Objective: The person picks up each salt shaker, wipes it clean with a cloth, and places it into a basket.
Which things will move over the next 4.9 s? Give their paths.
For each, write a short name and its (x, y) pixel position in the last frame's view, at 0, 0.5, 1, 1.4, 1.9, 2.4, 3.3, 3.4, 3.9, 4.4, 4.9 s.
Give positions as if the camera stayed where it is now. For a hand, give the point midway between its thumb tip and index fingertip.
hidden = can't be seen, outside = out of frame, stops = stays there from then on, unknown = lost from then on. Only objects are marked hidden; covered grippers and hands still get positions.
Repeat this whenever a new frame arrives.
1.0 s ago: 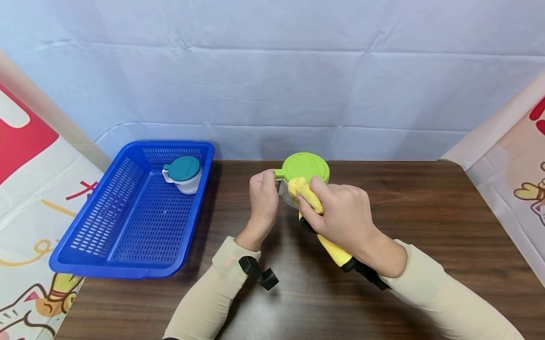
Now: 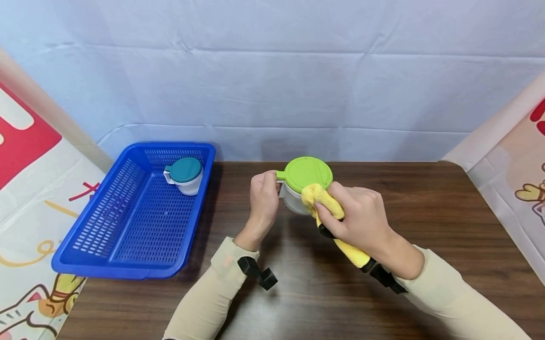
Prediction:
yellow cloth with black trim: (332, 208) (340, 204) (347, 201) (350, 196) (349, 193) (348, 190) (355, 190) (356, 190) (357, 194) (351, 202) (327, 210)
right hand: (334, 204) (343, 202) (347, 192) (350, 186) (349, 180) (349, 175) (357, 176) (358, 176) (360, 183) (353, 197) (326, 205)

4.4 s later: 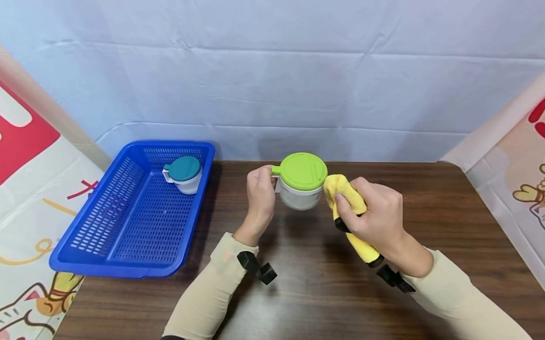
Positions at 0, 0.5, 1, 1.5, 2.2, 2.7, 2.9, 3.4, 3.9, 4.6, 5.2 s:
salt shaker with green lid: (302, 180) (306, 177) (310, 175) (311, 174) (309, 174) (308, 175) (307, 176) (306, 178) (304, 181) stops
yellow cloth with black trim: (350, 202) (326, 210) (307, 208) (302, 203) (305, 204) (313, 207) (317, 208) (325, 208) (337, 205) (346, 197) (349, 190)
right hand: (352, 197) (325, 204) (311, 202) (310, 199) (314, 200) (319, 202) (323, 202) (328, 202) (338, 198) (346, 186) (349, 175)

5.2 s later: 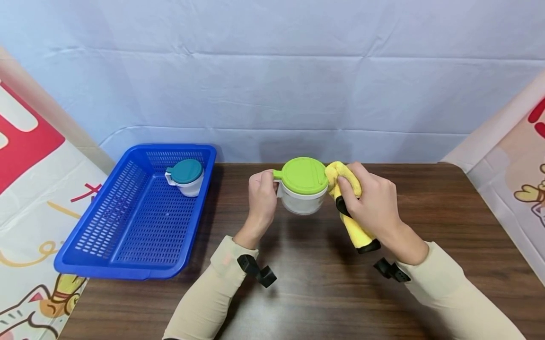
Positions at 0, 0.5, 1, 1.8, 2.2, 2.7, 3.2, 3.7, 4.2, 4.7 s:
salt shaker with green lid: (303, 185) (305, 187) (304, 186) (307, 191) (308, 192) (309, 193) (310, 195) (313, 197) stops
yellow cloth with black trim: (349, 191) (347, 190) (351, 198) (351, 201) (348, 199) (342, 187) (337, 176) (327, 162) (319, 158) (314, 159)
left hand: (279, 181) (279, 182) (279, 181) (282, 183) (283, 185) (284, 185) (285, 185) (288, 185) stops
right hand: (349, 176) (352, 172) (354, 173) (348, 179) (345, 173) (338, 166) (331, 163) (319, 161) (309, 163) (305, 167)

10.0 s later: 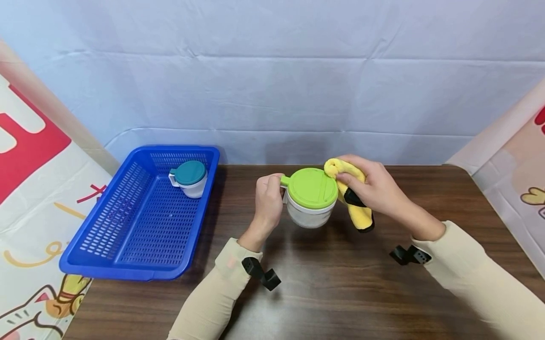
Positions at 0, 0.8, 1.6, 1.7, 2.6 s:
yellow cloth with black trim: (348, 189) (335, 168) (325, 163) (323, 163) (315, 168)
right hand: (339, 170) (325, 165) (314, 167) (313, 168) (311, 172)

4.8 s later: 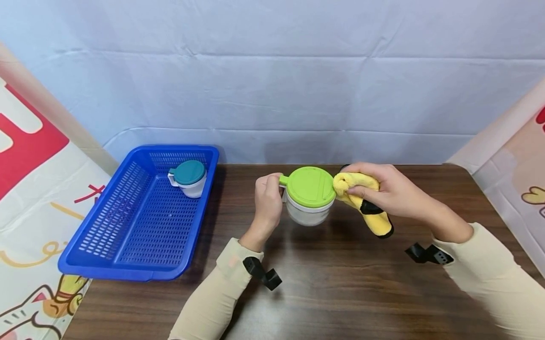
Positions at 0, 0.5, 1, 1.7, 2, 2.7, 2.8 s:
yellow cloth with black trim: (361, 196) (359, 195) (351, 188) (342, 180) (334, 171) (322, 161) (320, 161)
right hand: (350, 187) (348, 182) (342, 170) (330, 163) (325, 163) (313, 165) (313, 165)

